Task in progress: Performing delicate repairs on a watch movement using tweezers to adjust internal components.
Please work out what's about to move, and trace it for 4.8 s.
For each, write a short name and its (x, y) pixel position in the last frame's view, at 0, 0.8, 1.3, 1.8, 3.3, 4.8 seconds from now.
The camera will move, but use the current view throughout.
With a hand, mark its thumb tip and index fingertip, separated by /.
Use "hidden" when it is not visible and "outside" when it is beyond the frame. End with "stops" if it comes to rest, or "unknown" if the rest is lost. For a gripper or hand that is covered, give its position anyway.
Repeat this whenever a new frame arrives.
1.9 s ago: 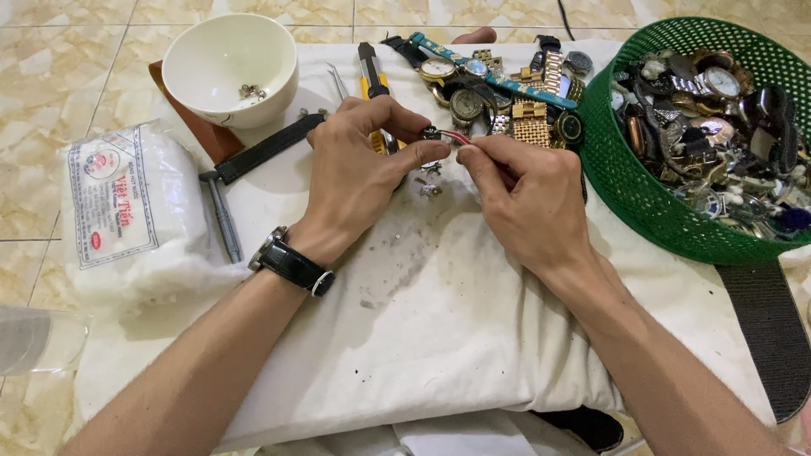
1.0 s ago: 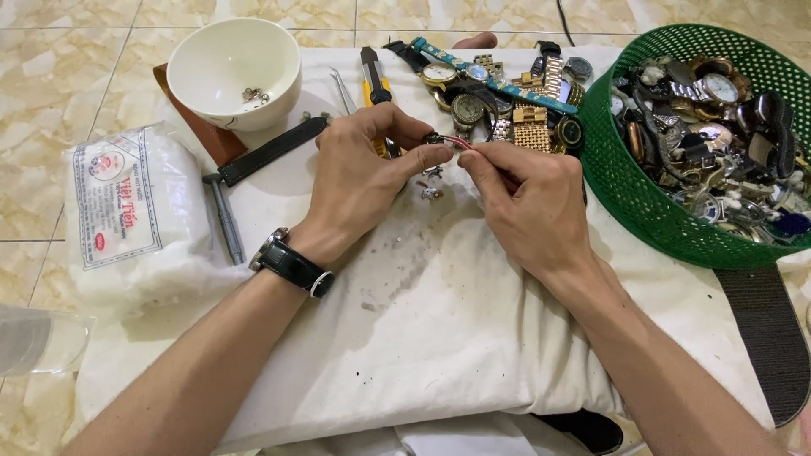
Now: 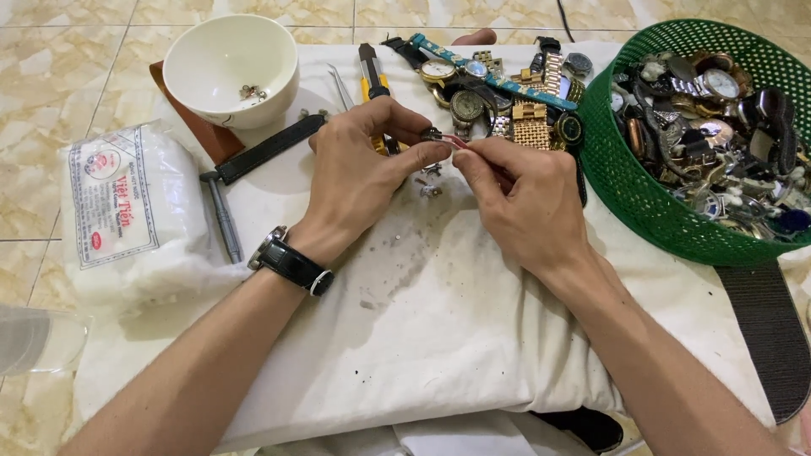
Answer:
small dark watch movement: (431, 134) (417, 121) (402, 106) (404, 108) (429, 129) (433, 130)
pink tweezers: (464, 146) (468, 143) (446, 181) (467, 162) (471, 149) (470, 158)
left hand: (444, 153)/(429, 135) (427, 142)/(420, 114) (416, 125)/(404, 97) (414, 129)/(408, 98) (437, 152)/(434, 115) (431, 152)/(438, 113)
right hand: (463, 159)/(455, 149) (468, 155)/(462, 154) (452, 188)/(443, 178) (462, 165)/(446, 143) (467, 159)/(463, 135) (470, 162)/(464, 140)

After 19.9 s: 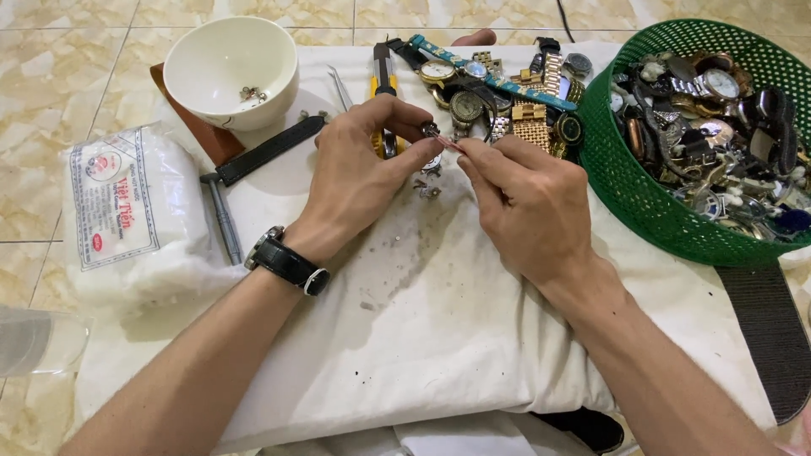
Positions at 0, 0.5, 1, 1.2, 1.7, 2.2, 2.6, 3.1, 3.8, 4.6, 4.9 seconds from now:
left hand: (439, 145)/(429, 127) (441, 148)/(422, 133) (437, 146)/(422, 130) (438, 146)/(424, 130) (436, 145)/(426, 127) (437, 144)/(429, 122) (434, 146)/(425, 126) (433, 145)/(423, 124) (439, 154)/(419, 140) stops
right hand: (467, 160)/(457, 141) (466, 160)/(457, 141) (467, 160)/(457, 141) (468, 162)/(458, 143) (467, 161)/(458, 141) (468, 160)/(458, 140) (466, 162)/(457, 142) (472, 158)/(467, 135) (470, 156)/(454, 171) stops

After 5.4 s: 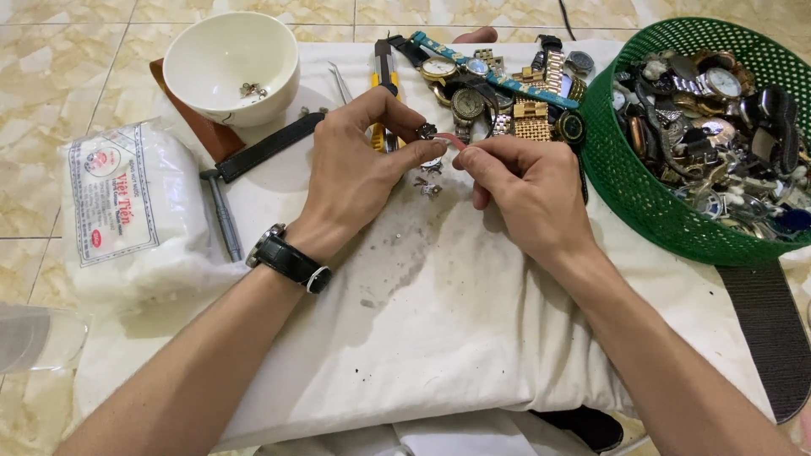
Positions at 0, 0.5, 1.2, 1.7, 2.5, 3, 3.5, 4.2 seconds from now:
left hand: (440, 151)/(420, 136) (442, 148)/(420, 131) (442, 151)/(418, 139) (441, 146)/(422, 130) (434, 143)/(430, 115) (436, 146)/(427, 123) stops
right hand: (469, 155)/(454, 168) (469, 155)/(454, 162) (468, 157)/(453, 165) (469, 154)/(453, 161) (469, 155)/(458, 152) (470, 154)/(460, 149) (470, 156)/(460, 154) (474, 153)/(458, 159)

